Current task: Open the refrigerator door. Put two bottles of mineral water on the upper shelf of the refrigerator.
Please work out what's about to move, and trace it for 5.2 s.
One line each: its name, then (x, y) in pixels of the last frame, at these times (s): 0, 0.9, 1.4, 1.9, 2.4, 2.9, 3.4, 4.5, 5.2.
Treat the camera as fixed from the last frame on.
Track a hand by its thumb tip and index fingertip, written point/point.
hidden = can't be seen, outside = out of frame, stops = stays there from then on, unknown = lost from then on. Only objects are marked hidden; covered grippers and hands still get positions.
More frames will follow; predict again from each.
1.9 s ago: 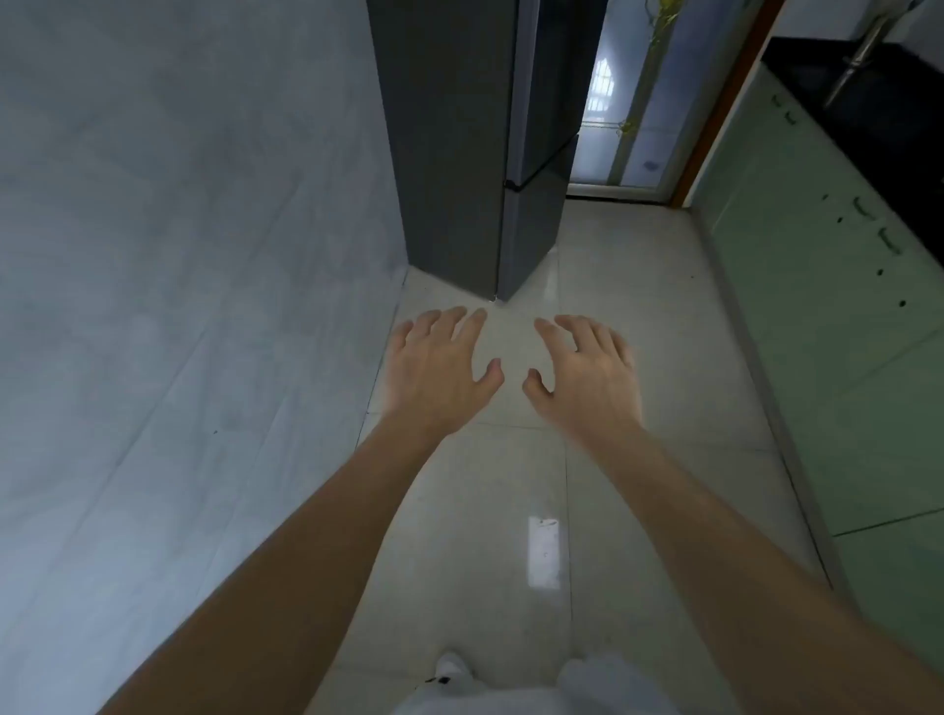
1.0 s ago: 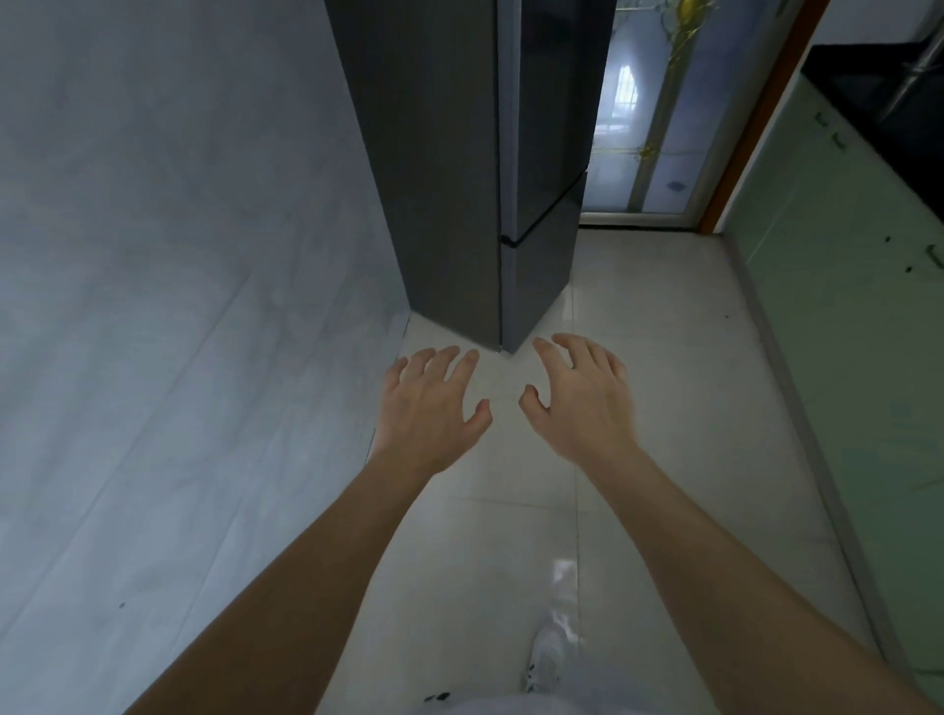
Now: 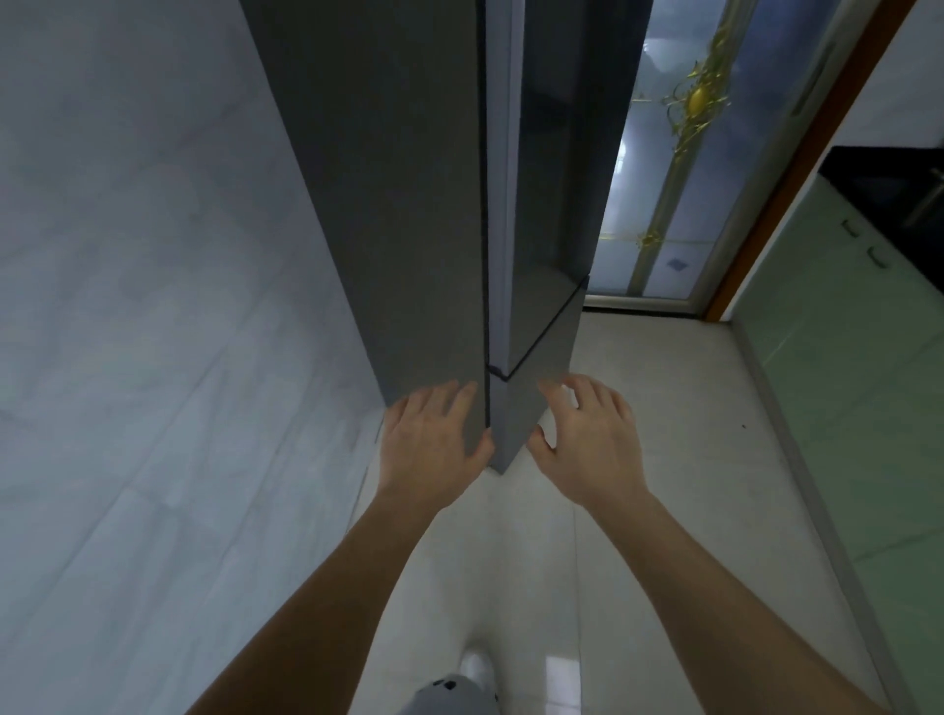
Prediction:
upper refrigerator door: (563, 155) (563, 155) outside (566, 8) (613, 17) (705, 121) (756, 29) stops
left hand: (487, 428)/(467, 387) (513, 183)/(488, 127) (530, 157)/(501, 93) (532, 156)/(503, 85) (558, 177)/(547, 102) (579, 178)/(593, 113) (643, 153)/(686, 96) (737, 114)/(742, 77) (837, 122)/(861, 98)
right hand: (542, 431)/(551, 396) (533, 92)/(524, 58) (496, 53)/(490, 32) (499, 54)/(487, 31) (546, 69)/(531, 41) (706, 91)/(714, 60) (722, 144)/(734, 103) (779, 134)/(788, 91) (858, 136)/(884, 109)

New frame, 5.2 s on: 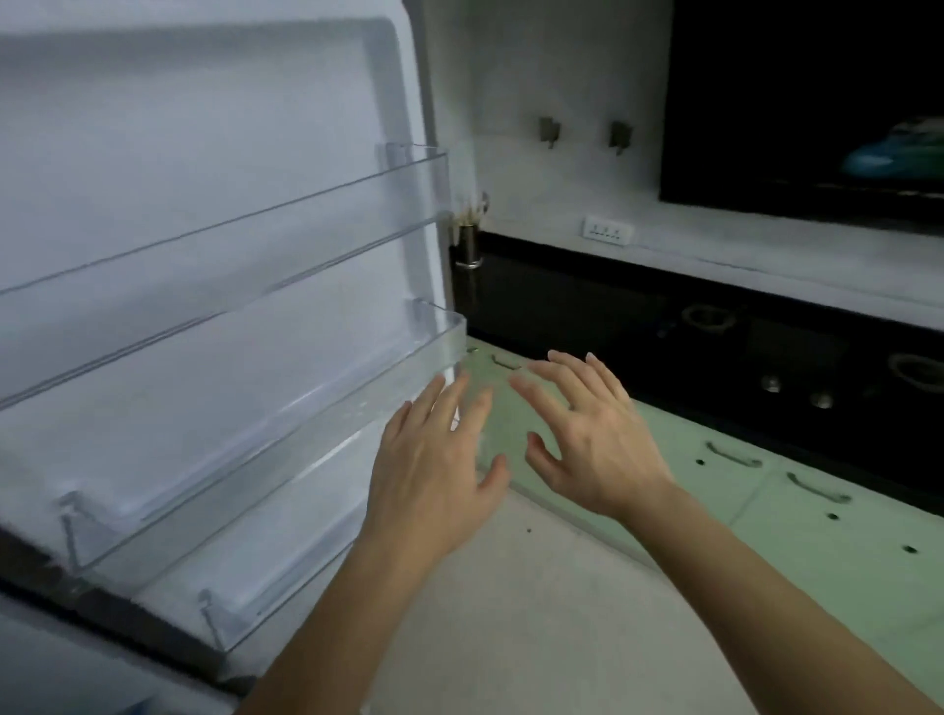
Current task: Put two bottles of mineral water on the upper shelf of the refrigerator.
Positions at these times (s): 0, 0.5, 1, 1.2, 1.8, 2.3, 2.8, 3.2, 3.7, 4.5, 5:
left hand: (503, 451)/(485, 385) outside outside outside outside outside outside outside outside outside outside
right hand: (532, 439)/(519, 383) outside outside outside outside outside outside outside outside outside outside

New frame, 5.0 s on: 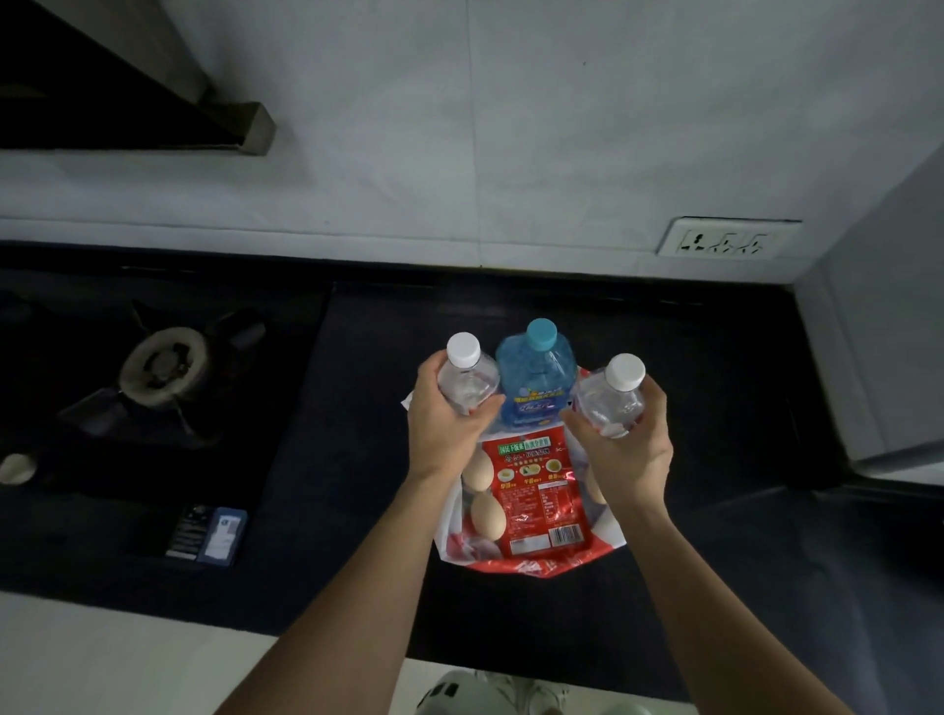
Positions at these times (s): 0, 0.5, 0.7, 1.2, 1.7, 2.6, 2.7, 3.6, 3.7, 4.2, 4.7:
clear water bottle with red label: (468, 383) (462, 381) (453, 371) (503, 390) (480, 467) outside outside hidden hidden hidden hidden
clear water bottle with red label: (609, 401) (612, 401) (618, 398) (675, 382) (637, 475) outside outside hidden hidden hidden hidden
left hand: (500, 402)/(457, 356) (499, 400)/(463, 365) (497, 394)/(458, 351) (548, 423)/(520, 363) (542, 496)/(491, 421) outside outside unknown
right hand: (567, 415)/(631, 375) (569, 414)/(621, 385) (570, 410)/(626, 379) (604, 395)/(671, 323) (567, 490)/(636, 399) outside outside unknown

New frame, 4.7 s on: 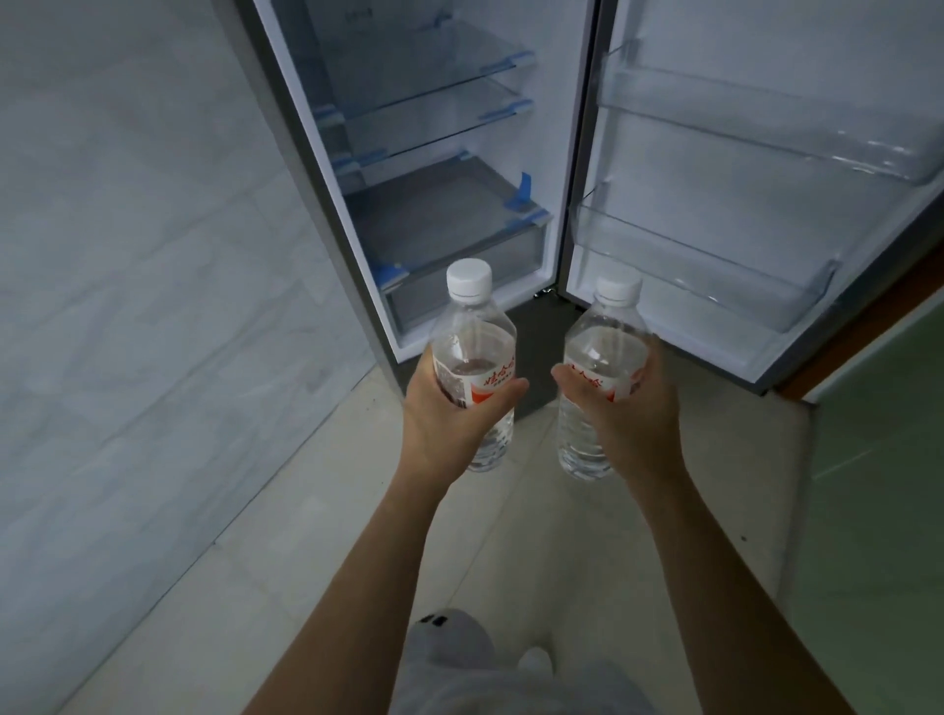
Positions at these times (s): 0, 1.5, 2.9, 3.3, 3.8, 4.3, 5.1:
clear water bottle with red label: (475, 369) (427, 105) outside outside outside outside outside
clear water bottle with red label: (600, 377) (482, 82) outside outside outside outside outside
left hand: (522, 383)/(484, 344) (454, 133)/(429, 120) (368, 10)/outside (384, 48)/(332, 21) (368, 44)/(328, 24) (343, 32)/(321, 22) (391, 68)/(370, 50)
right hand: (556, 371)/(609, 327) (462, 101)/(489, 91) outside (384, 29)/outside (395, 57)/(406, 34) (371, 44)/(384, 41) (414, 66)/(413, 52)

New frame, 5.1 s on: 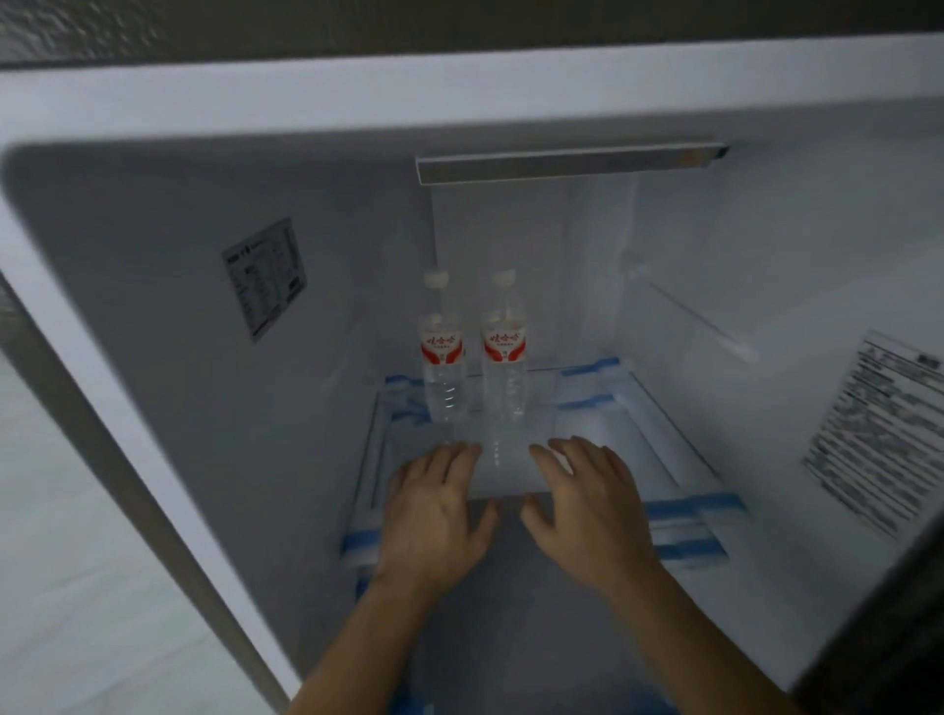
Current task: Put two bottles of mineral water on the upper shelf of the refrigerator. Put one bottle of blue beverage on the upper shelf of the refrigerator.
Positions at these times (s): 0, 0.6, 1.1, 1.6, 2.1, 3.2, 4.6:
left hand: (491, 501)/(475, 452) (585, 690)/(563, 609) outside outside unknown
right hand: (530, 499)/(540, 458) (600, 691)/(619, 621) outside unknown

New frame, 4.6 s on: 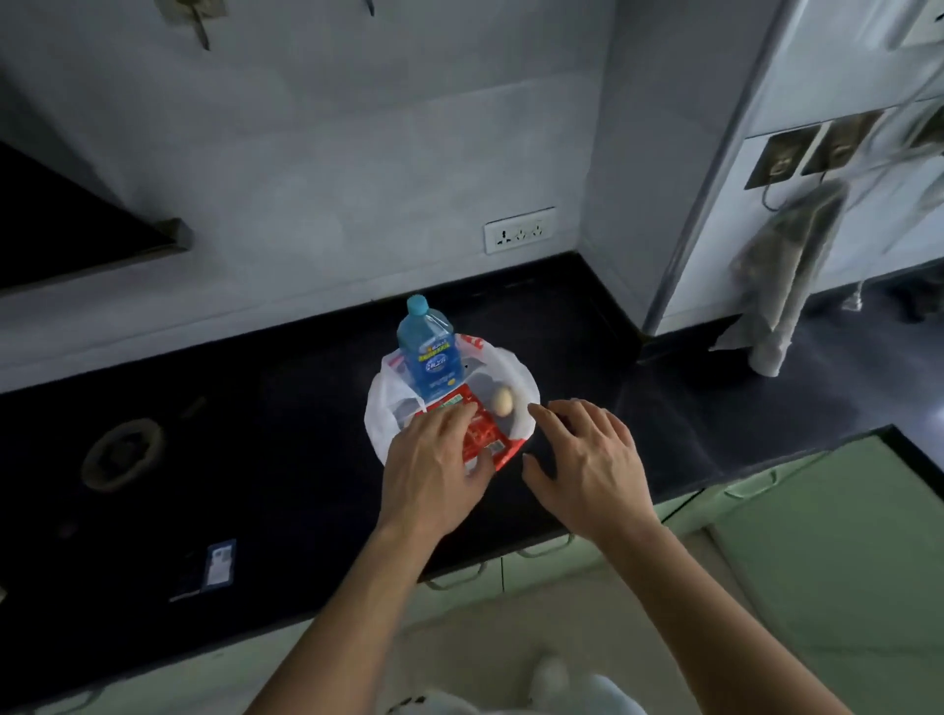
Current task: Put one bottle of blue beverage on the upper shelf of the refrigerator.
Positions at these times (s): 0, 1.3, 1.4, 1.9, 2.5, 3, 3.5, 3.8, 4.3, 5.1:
blue beverage bottle: (429, 349) (429, 349) (426, 346) (426, 345) (416, 362) (469, 353) (517, 360) (485, 345) (417, 361) outside
left hand: (490, 455)/(472, 408) (429, 385)/(402, 346) (436, 376)/(407, 338) (439, 366)/(414, 334) (433, 380)/(406, 346) (485, 367)/(458, 327) (537, 382)/(502, 313) (502, 364)/(469, 313) (441, 386)/(392, 339) outside
right hand: (528, 455)/(539, 417) (460, 455)/(469, 418) (457, 451)/(466, 420) (461, 463)/(467, 431) (458, 447)/(457, 417) (492, 365)/(473, 368) (544, 371)/(502, 353) (524, 365)/(475, 349) (464, 367)/(408, 366) outside

